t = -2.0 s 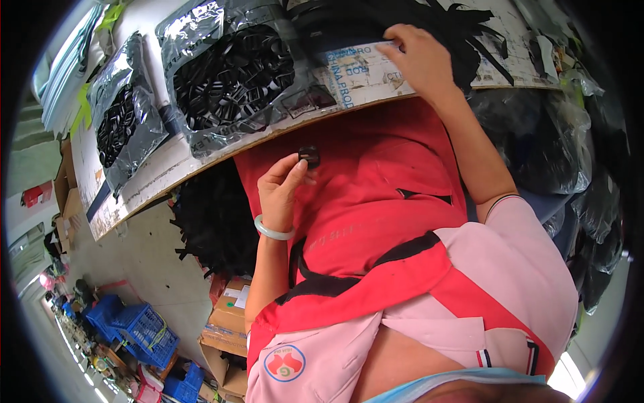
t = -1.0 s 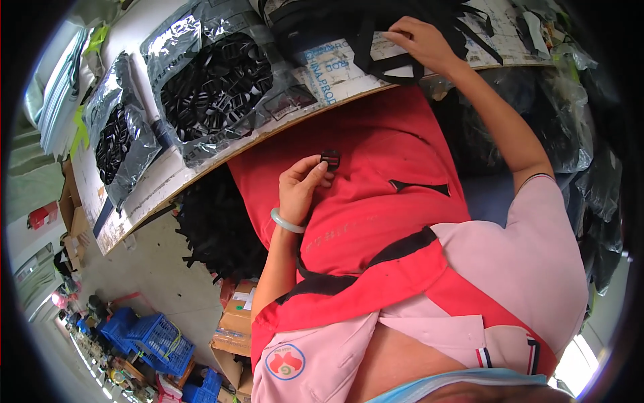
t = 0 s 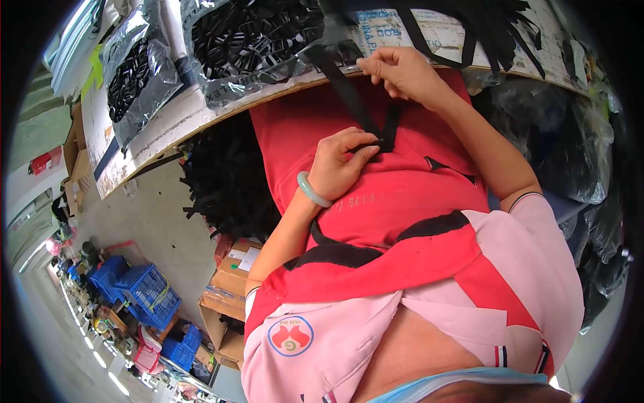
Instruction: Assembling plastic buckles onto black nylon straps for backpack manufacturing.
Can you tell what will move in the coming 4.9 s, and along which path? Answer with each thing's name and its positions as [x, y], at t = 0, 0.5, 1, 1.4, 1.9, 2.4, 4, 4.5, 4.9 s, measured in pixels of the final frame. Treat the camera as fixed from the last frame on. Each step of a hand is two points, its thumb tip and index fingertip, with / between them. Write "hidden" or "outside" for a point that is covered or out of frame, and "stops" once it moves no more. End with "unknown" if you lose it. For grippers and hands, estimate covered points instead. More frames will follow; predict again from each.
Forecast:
black plastic buckle: [370, 144] [324, 96] [325, 95] [331, 101] [326, 99] [305, 154] hidden hidden hidden
black nylon strap: [380, 136] [378, 139] [375, 139] [361, 118] [342, 117] [301, 134] hidden hidden hidden
handful of black plastic buckles: hidden hidden hidden hidden hidden hidden [230, 35] [304, 101] [322, 148]
black plastic buckle: hidden hidden hidden hidden hidden hidden hidden [330, 85] [348, 103]
left hand: [374, 150]/[374, 142] [322, 107]/[326, 101] [324, 108]/[319, 100] [330, 116]/[326, 105] [320, 105]/[319, 98] [296, 162]/[299, 151] [213, 16]/[233, 18] [318, 75]/[328, 82] [310, 113]/[338, 128]
right hand: [361, 65]/[365, 73] [350, 90]/[351, 100] [346, 90]/[339, 101] [337, 94]/[330, 92] [342, 113]/[356, 121] [326, 93]/[328, 100] [336, 122]/[339, 126] [329, 62]/[331, 75] [355, 90]/[359, 100]

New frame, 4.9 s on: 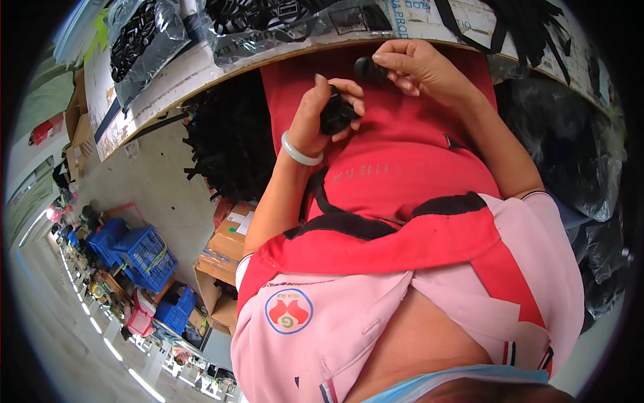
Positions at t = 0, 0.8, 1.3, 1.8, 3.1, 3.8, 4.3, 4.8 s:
handful of black plastic buckles: [337, 113] [341, 115] [348, 99] [340, 83] [352, 99] [340, 84] [328, 116] [318, 146]
black plastic buckle: [369, 70] [360, 93] [364, 69] [359, 51] [377, 64] [374, 64] [282, 120] hidden
black nylon strap: [473, 44] [473, 44] [446, 19] [408, 90] [399, 81] [382, 78] [299, 136] hidden
left hand: [328, 75]/[356, 95] [338, 81]/[362, 99] [358, 73]/[364, 80] [358, 65]/[360, 57] [365, 68]/[368, 65] [365, 68]/[364, 60] [269, 124]/[270, 115] [287, 108]/[329, 98]
right hand: [379, 57]/[381, 68] [379, 91]/[378, 81] outside [381, 55]/[381, 74] [392, 57]/[381, 58] [382, 70]/[389, 80] [339, 50]/[341, 60] [318, 127]/[310, 121]

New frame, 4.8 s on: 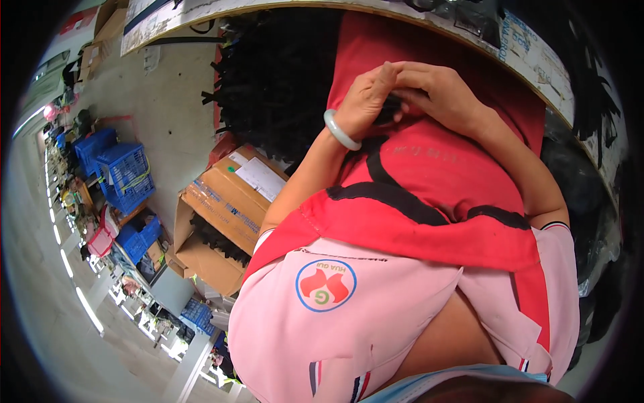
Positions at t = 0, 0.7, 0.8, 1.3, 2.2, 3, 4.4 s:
handful of black plastic buckles: [387, 109] [402, 86] [408, 85] [410, 86] [418, 89] [418, 93] [435, 76]
black plastic buckle: hidden [432, 65] [432, 69] [427, 67] [440, 69] [442, 73] [462, 55]
black nylon strap: hidden hidden hidden hidden [518, 14] [502, 21] [485, 109]
left hand: [383, 58]/[411, 71] [419, 63]/[427, 69] [430, 77]/[430, 74] [419, 60]/[423, 74] [436, 68]/[434, 77] [439, 72]/[439, 82] [457, 65]/[456, 61]
right hand: [397, 91]/[390, 82] [444, 62]/[438, 66] [445, 69]/[441, 71] [496, 39]/[492, 31] [502, 45]/[495, 29] [484, 61]/[491, 44] [488, 75]/[480, 89]

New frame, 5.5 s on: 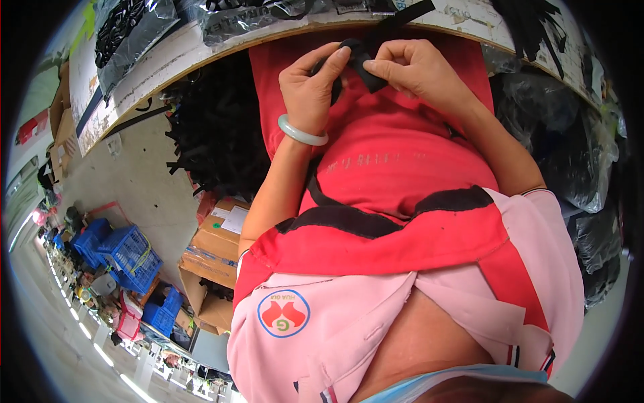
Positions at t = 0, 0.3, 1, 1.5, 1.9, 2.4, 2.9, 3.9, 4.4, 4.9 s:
handful of black plastic buckles: [334, 88] [322, 102] [319, 119] [307, 104] [325, 96] [338, 93] [320, 75] [333, 91] [341, 90] [332, 92]
black plastic buckle: [351, 50] [346, 67] hidden hidden hidden hidden hidden hidden hidden hidden
black nylon strap: [380, 35] [353, 72] hidden hidden hidden hidden hidden hidden hidden hidden
black plastic buckle: hidden hidden [309, 109] [310, 71] [335, 62] [335, 54] [334, 49] [344, 50] [353, 54] [347, 57]
black nylon strap: hidden hidden hidden hidden [407, 1] [373, 80] [375, 92] [356, 60] [361, 70] [351, 70]
left hand: [345, 54]/[345, 48] [332, 68]/[333, 59] [336, 114]/[317, 72] [302, 74]/[313, 76] [333, 66]/[331, 67] [344, 66]/[348, 62] [337, 61]/[334, 48] [340, 54]/[339, 48] [348, 59]/[346, 52] [340, 61]/[338, 54]
right hand: [369, 67]/[384, 79] [360, 57]/[363, 69] [315, 108]/[311, 101] [383, 35]/[376, 32] [414, 7]/outside [366, 63]/[362, 69] [367, 50]/[361, 63] [367, 57]/[368, 60] [364, 60]/[367, 64] [364, 40]/[362, 49]

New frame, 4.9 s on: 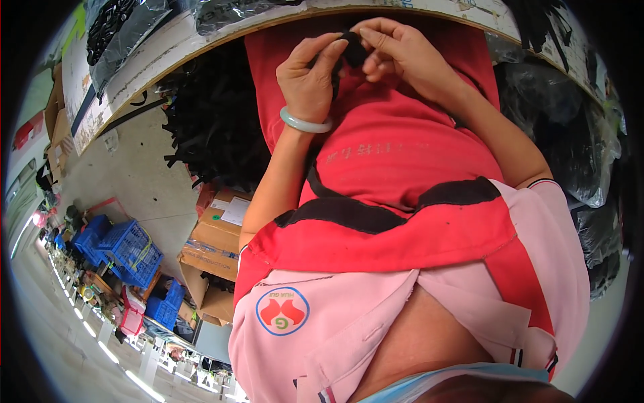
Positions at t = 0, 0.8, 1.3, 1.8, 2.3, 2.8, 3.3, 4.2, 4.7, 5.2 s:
handful of black plastic buckles: [335, 79] [296, 82] [274, 86] [304, 81] [335, 58] [337, 64] [335, 46] [333, 59] [316, 51] [303, 86]
black plastic buckle: hidden hidden [318, 48] [310, 60] [345, 17] [351, 31] [349, 6] [355, 24] [353, 26] [320, 50]
black nylon strap: hidden hidden hidden hidden hidden outside [423, 8] [377, 42] [371, 49] [328, 41]
left hand: [343, 47]/[341, 39] [206, 119]/[216, 114] [269, 46]/[287, 35] [288, 46]/[306, 37] [337, 26]/[345, 24] [347, 36]/[353, 36] [345, 17]/[349, 16] [340, 23]/[349, 23] [348, 35]/[346, 22] [307, 54]/[316, 44]
right hand: [369, 26]/[366, 35] [297, 77]/[298, 83] [333, 49]/[330, 51] [329, 62]/[325, 57] [359, 29]/[353, 28] outside outside [370, 21]/[366, 14] [368, 29]/[376, 39] [344, 35]/[338, 38]

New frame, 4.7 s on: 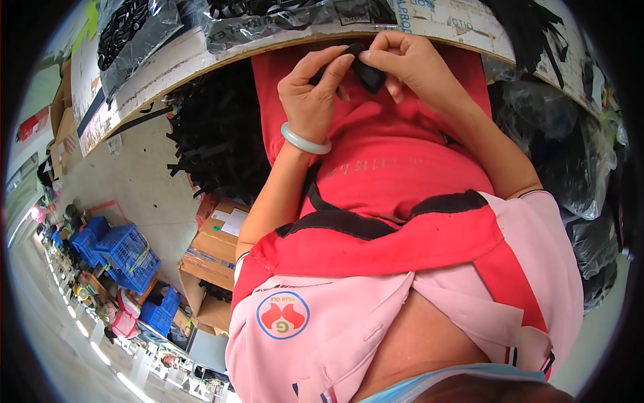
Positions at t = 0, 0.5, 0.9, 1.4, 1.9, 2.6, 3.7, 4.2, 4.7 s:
handful of black plastic buckles: [318, 77] [305, 110] [290, 107] [275, 104] hidden hidden [316, 106] [316, 110] hidden
black plastic buckle: [353, 52] [321, 76] [187, 161] hidden hidden hidden hidden hidden hidden
black nylon strap: [369, 76] [329, 67] [258, 136] hidden hidden hidden hidden hidden hidden
black plastic buckle: hidden hidden hidden [292, 93] [311, 66] [302, 62] [329, 66] [333, 79] [323, 72]
black nylon strap: hidden hidden hidden [423, 29] [347, 77] [363, 90] [346, 87] [323, 78] [346, 90]
left hand: [348, 62]/[347, 49] [309, 79]/[318, 69] [186, 171]/[182, 164] [292, 99]/[290, 88] [317, 78]/[323, 79] [307, 74]/[301, 62] [309, 73]/[324, 74] [315, 74]/[327, 74] [321, 75]/[321, 67]
right hand: [367, 56]/[374, 65] [344, 60]/[339, 63] [403, 15]/[392, 3] [426, 17]/[423, 12] [353, 71]/[354, 78] [360, 64]/[361, 79] [335, 62]/[333, 57] [335, 71]/[324, 65] [340, 79]/[353, 85]

